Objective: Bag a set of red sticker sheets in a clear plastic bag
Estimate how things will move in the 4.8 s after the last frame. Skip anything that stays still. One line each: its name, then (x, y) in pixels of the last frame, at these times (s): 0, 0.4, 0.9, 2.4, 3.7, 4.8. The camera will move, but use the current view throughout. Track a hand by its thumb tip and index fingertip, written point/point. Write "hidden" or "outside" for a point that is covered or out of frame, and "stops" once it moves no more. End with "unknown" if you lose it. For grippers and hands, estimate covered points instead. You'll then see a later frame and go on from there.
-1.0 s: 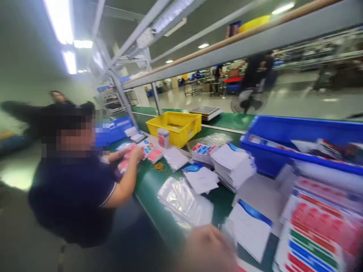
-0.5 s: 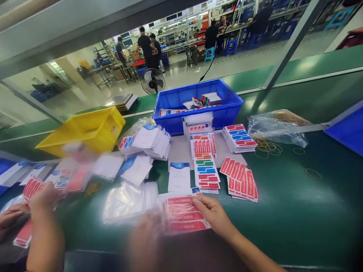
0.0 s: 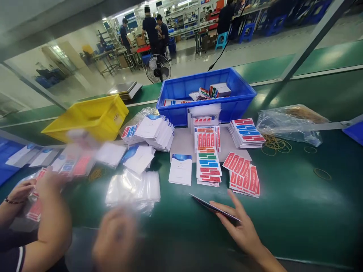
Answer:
set of red sticker sheets: (216, 210) (216, 208) (216, 221) (211, 221) (206, 229) (201, 223)
left hand: (133, 214)/(134, 215) (182, 207)/(184, 216) (189, 208)/(192, 215) (190, 208)/(193, 209) (187, 208)/(191, 210) (186, 211)/(188, 212)
right hand: (218, 213)/(217, 193) (218, 213)/(211, 208) (219, 221)/(211, 225) (215, 220)/(211, 221) (209, 231)/(206, 229) (208, 217)/(197, 214)

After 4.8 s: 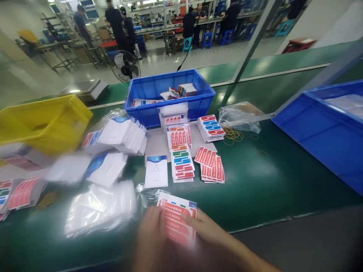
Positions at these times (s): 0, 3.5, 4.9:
set of red sticker sheets: (178, 221) (183, 188) (182, 209)
clear plastic bag: (150, 200) (183, 186) (182, 206)
left hand: (163, 213)/(166, 214) (177, 176)/(175, 182) (180, 186)/(180, 191)

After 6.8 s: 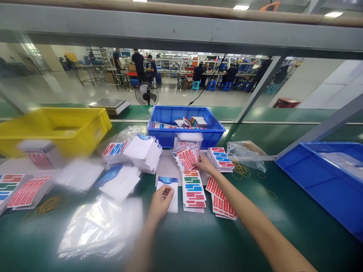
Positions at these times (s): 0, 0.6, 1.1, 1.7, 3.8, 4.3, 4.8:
set of red sticker sheets: (187, 158) (194, 151) stops
clear plastic bag: (187, 156) (194, 149) stops
white and blue booklet: (168, 193) (168, 193) (167, 193) (167, 187) (165, 186) (167, 184) hidden
multicolour sticker sheet: (193, 187) (193, 187) (193, 187) (193, 188) (179, 192) (181, 193) (193, 186)
red sticker sheet: (214, 187) (214, 187) (214, 187) (214, 187) (214, 187) (216, 187) (199, 213)
stack of bagged sticker sets: (183, 157) (185, 150) stops
left hand: (174, 190)/(173, 193) (167, 190)/(162, 185) (163, 193)/(158, 192) (159, 181)/(158, 182) (175, 189)/(172, 186) (177, 190)/(173, 187) (185, 195)/(186, 198)
right hand: (193, 159)/(194, 157) (196, 155)/(198, 152) (186, 174)/(184, 164) (197, 179)/(194, 169) (202, 178)/(205, 173) (218, 180)/(223, 182) (202, 199)/(210, 205)

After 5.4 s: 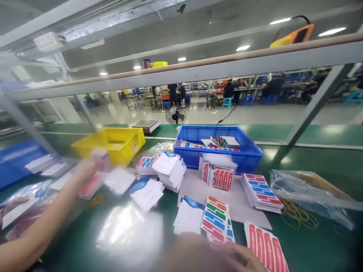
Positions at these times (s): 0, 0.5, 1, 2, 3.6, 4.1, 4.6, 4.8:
red sticker sheet: (227, 252) (217, 251) (208, 250) (204, 258) (207, 256) (204, 249) outside outside
clear plastic bag: hidden hidden hidden (126, 224) (105, 217) (135, 258) (187, 259) (188, 260)
left hand: (213, 258)/(213, 246) (123, 125)/(113, 114) (142, 177)/(138, 177) (133, 226)/(134, 232) (114, 212)/(115, 214) (139, 245)/(137, 252) outside outside

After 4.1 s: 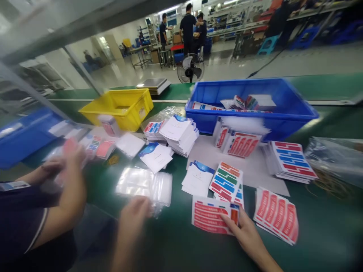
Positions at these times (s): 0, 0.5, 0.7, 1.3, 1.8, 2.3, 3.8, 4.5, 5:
red sticker sheet: (213, 216) (207, 234) (209, 234) (206, 236) (201, 232) (204, 230) (228, 256) (224, 253) (224, 251)
clear plastic bag: (146, 208) (193, 212) (194, 212) (192, 210) (192, 208) (182, 217) (186, 207) (180, 212) (183, 207)
left hand: (148, 199)/(148, 203) (212, 239)/(204, 247) (218, 244)/(209, 252) (216, 246)/(207, 254) (202, 236)/(202, 248) (199, 240)/(203, 250) (202, 230)/(205, 237) (203, 228)/(206, 232) (204, 228)/(209, 232)
right hand: (224, 213)/(222, 200) (213, 235)/(209, 241) (217, 237)/(213, 247) (216, 241)/(212, 250) (209, 236)/(210, 252) (212, 234)/(214, 247) (237, 252)/(225, 246) (236, 248)/(225, 243) (234, 246)/(225, 243)

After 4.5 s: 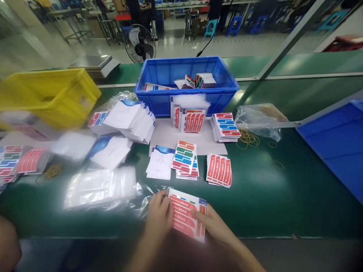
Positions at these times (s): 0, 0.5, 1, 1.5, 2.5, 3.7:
red sticker sheet: (187, 215) (186, 214) (177, 214) (174, 210) (161, 209) (171, 212)
clear plastic bag: (147, 199) (150, 193) (151, 193) (154, 200) (161, 209) (171, 210)
left hand: (170, 203)/(173, 206) (171, 203)/(174, 204) (169, 204)/(174, 207) (175, 208)/(180, 212) (165, 184)/(165, 185) (174, 183)/(174, 189)
right hand: (194, 208)/(188, 207) (192, 207)/(189, 207) (194, 220)/(179, 202) (185, 207)/(180, 185) (178, 196)/(177, 193) (184, 189)/(180, 190)

